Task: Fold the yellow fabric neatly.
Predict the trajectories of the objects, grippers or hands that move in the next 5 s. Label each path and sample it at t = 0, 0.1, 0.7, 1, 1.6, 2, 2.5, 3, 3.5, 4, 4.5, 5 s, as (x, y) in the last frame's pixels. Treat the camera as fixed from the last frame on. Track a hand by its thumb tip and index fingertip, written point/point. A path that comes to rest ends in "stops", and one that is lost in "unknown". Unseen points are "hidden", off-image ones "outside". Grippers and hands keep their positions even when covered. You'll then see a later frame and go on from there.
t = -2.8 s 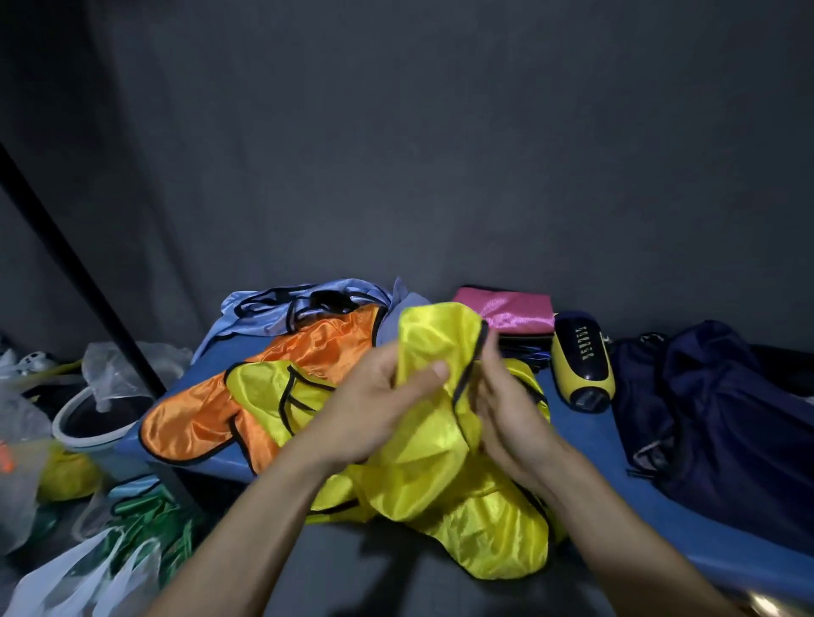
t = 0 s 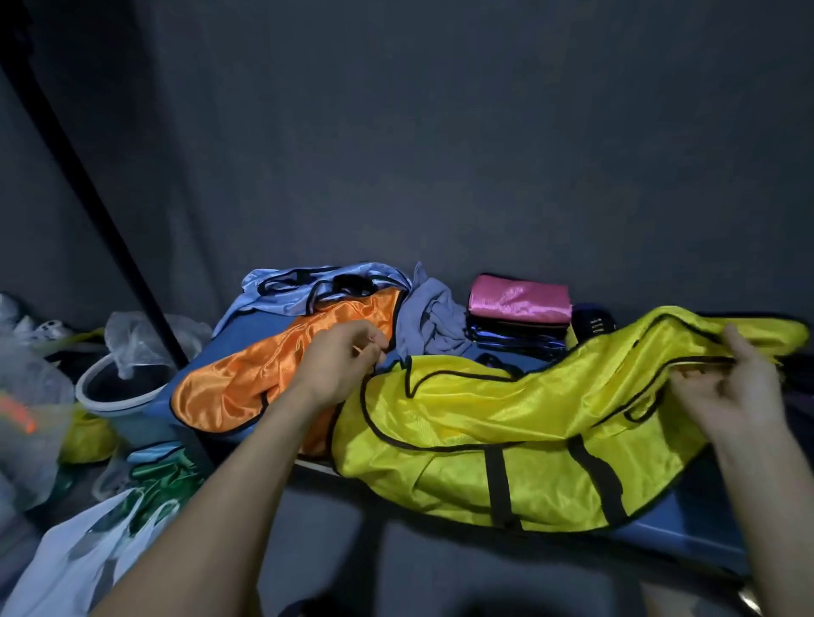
yellow satin vest with black trim: (547, 426) (546, 429) (555, 429) (563, 446) (535, 431) (531, 440) (540, 454) (533, 457) (529, 456) (530, 449) (548, 396) (570, 239)
left hand: (376, 345)/(384, 347) (390, 356)/(389, 350) (375, 381)/(361, 373) (369, 414)/(365, 379) (393, 384)/(380, 387) (411, 370)/(395, 406) (432, 356)/(424, 370) (448, 387)/(461, 384) (441, 384)/(468, 372) (454, 370)/(453, 374) (446, 401)/(417, 419) (264, 99)/(252, 107)

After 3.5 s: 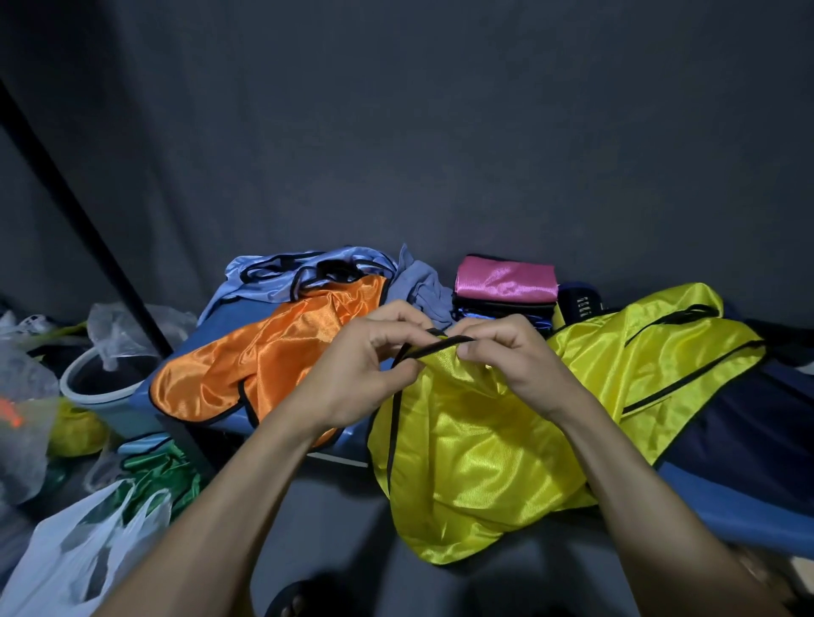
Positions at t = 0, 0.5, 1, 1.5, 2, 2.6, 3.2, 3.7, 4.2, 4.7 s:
yellow satin vest with black trim: (509, 433) (509, 425) (523, 371) (534, 202) (557, 262) (559, 304) (452, 319) (504, 285) (525, 231) (503, 251)
left hand: (421, 364)/(447, 350) (433, 349)/(433, 353) (423, 380)/(395, 399) (203, 57)/(194, 69) (218, 39)/(211, 33) (245, 81)/(254, 74) outside outside outside/(245, 18) (292, 28)/(270, 14)
right hand: (458, 350)/(455, 377) (459, 295)/(470, 325) (572, 66)/(575, 136) outside outside outside outside/(806, 63) outside outside (773, 31)/(795, 2)

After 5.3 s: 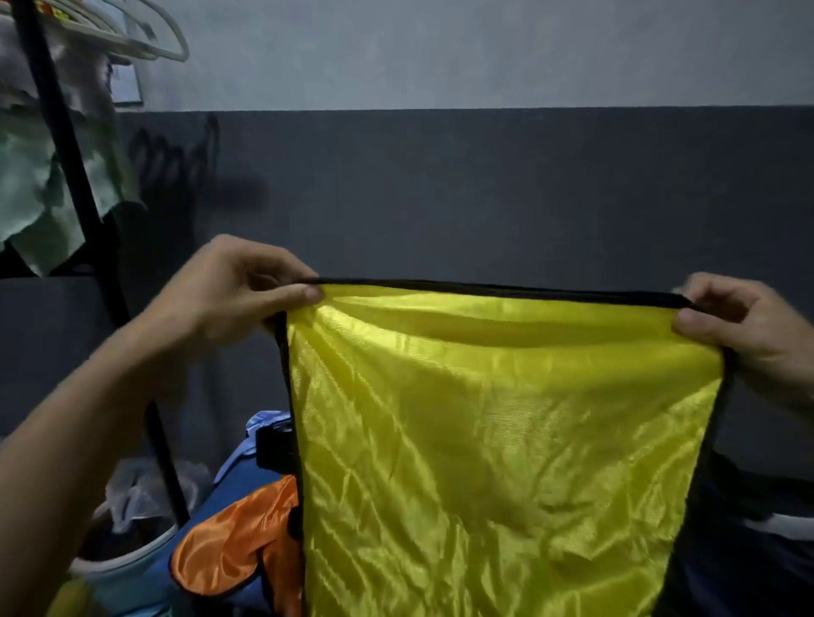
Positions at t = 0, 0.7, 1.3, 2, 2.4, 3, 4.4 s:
yellow satin vest with black trim: (496, 458) (474, 485) (462, 496) (458, 510) (456, 511) (464, 514) (470, 510)
left hand: (320, 294)/(322, 287) (353, 312)/(355, 324) (415, 336)/(406, 353) (462, 326)/(472, 332) (469, 332)/(474, 309) (455, 352)/(469, 320) (450, 329)/(457, 317)
right hand: (668, 319)/(684, 325) (610, 315)/(611, 327) (516, 352)/(533, 351) (474, 327)/(474, 324) (476, 328)/(471, 323) (486, 326)/(477, 321) (451, 365)/(467, 344)

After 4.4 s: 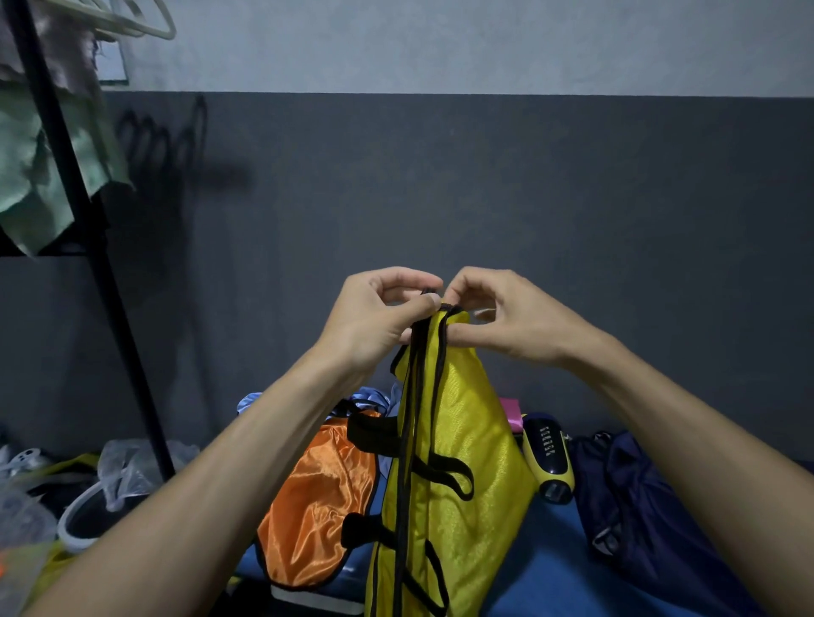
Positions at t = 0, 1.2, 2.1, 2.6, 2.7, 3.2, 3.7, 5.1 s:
yellow satin vest with black trim: (452, 464) (479, 452) (467, 468) (463, 482) (464, 483) (448, 471) (462, 479) (501, 461)
left hand: (435, 301)/(442, 290) (465, 310)/(449, 331) (467, 339)/(453, 342) (435, 329)/(450, 320) (443, 333)/(460, 300) (446, 323)/(465, 269) (453, 335)/(464, 284) (447, 410)/(435, 420)
right hand: (435, 333)/(450, 315) (471, 287)/(476, 275) (479, 313)/(467, 299) (479, 348)/(465, 345) (459, 344)/(450, 339) (453, 326)/(462, 321) (461, 333)/(471, 324) (488, 281)/(506, 273)

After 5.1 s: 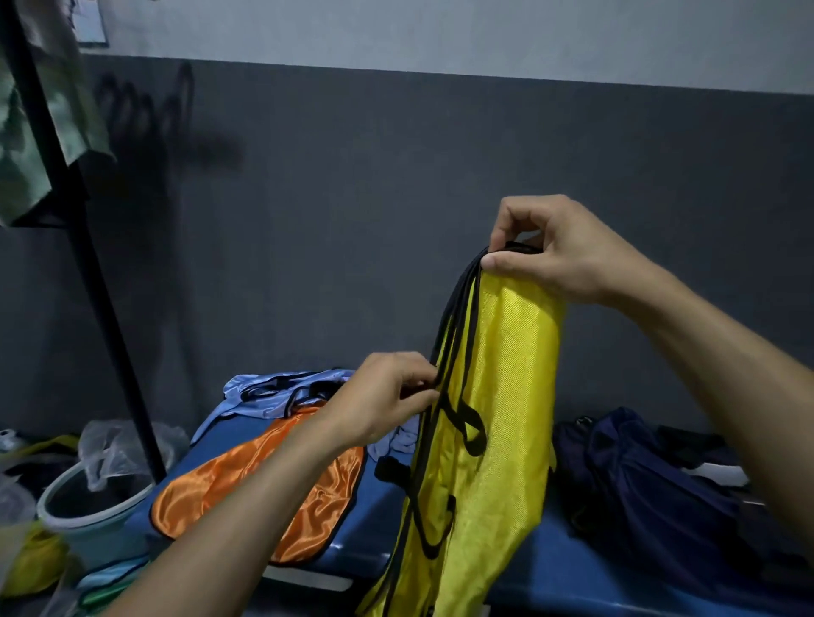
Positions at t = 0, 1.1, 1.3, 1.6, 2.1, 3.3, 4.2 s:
yellow satin vest with black trim: (490, 439) (534, 441) (536, 447) (530, 450) (453, 435) (433, 429) (429, 430)
left hand: (438, 390)/(425, 400) (501, 314)/(471, 300) (483, 302)/(490, 295) (485, 295)/(485, 309) (414, 301)/(418, 313) (486, 236)/(463, 256) (263, 343)/(255, 368)
right hand: (482, 262)/(501, 254) (475, 273)/(491, 265) (479, 274)/(500, 265) (478, 280)/(500, 272) (547, 316)/(549, 324) (457, 445)/(460, 421) (529, 404)/(532, 410)

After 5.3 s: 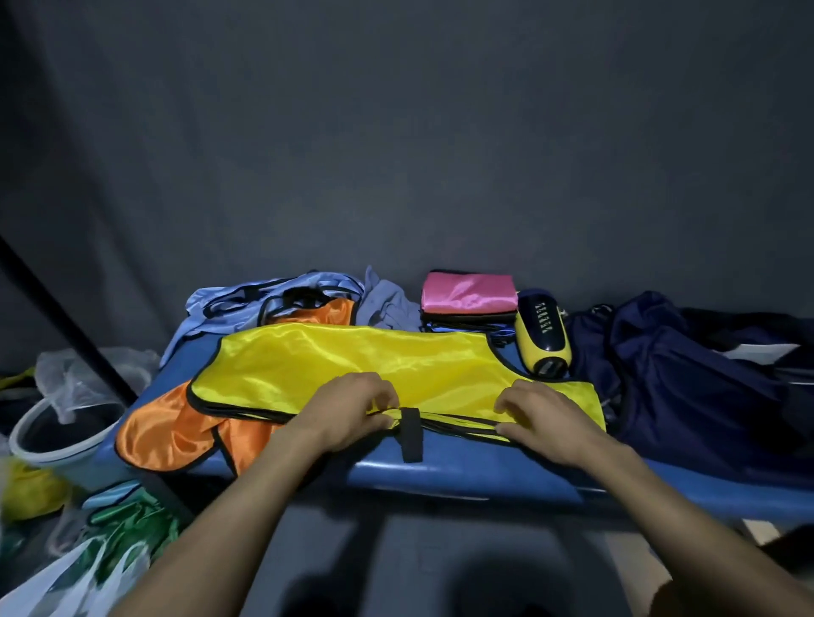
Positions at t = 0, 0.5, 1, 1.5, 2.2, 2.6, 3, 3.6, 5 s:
yellow satin vest with black trim: (401, 369) (405, 372) (400, 377) (404, 376) (407, 375) (397, 377) (401, 372) (400, 381) (402, 390)
left hand: (392, 415)/(394, 399) (379, 412)/(373, 409) (378, 425)/(382, 411) (396, 434)/(392, 418) (379, 411)/(388, 399) (401, 455)/(397, 418) (414, 442)/(400, 411) (404, 476)/(413, 443) (414, 450)/(409, 439)
right hand: (494, 426)/(497, 409) (521, 421)/(522, 416) (509, 446)/(509, 428) (503, 438)/(510, 432) (458, 422)/(462, 421) (454, 417)/(458, 416) (455, 417)/(458, 414) (464, 426)/(475, 425) (457, 454)/(454, 441)

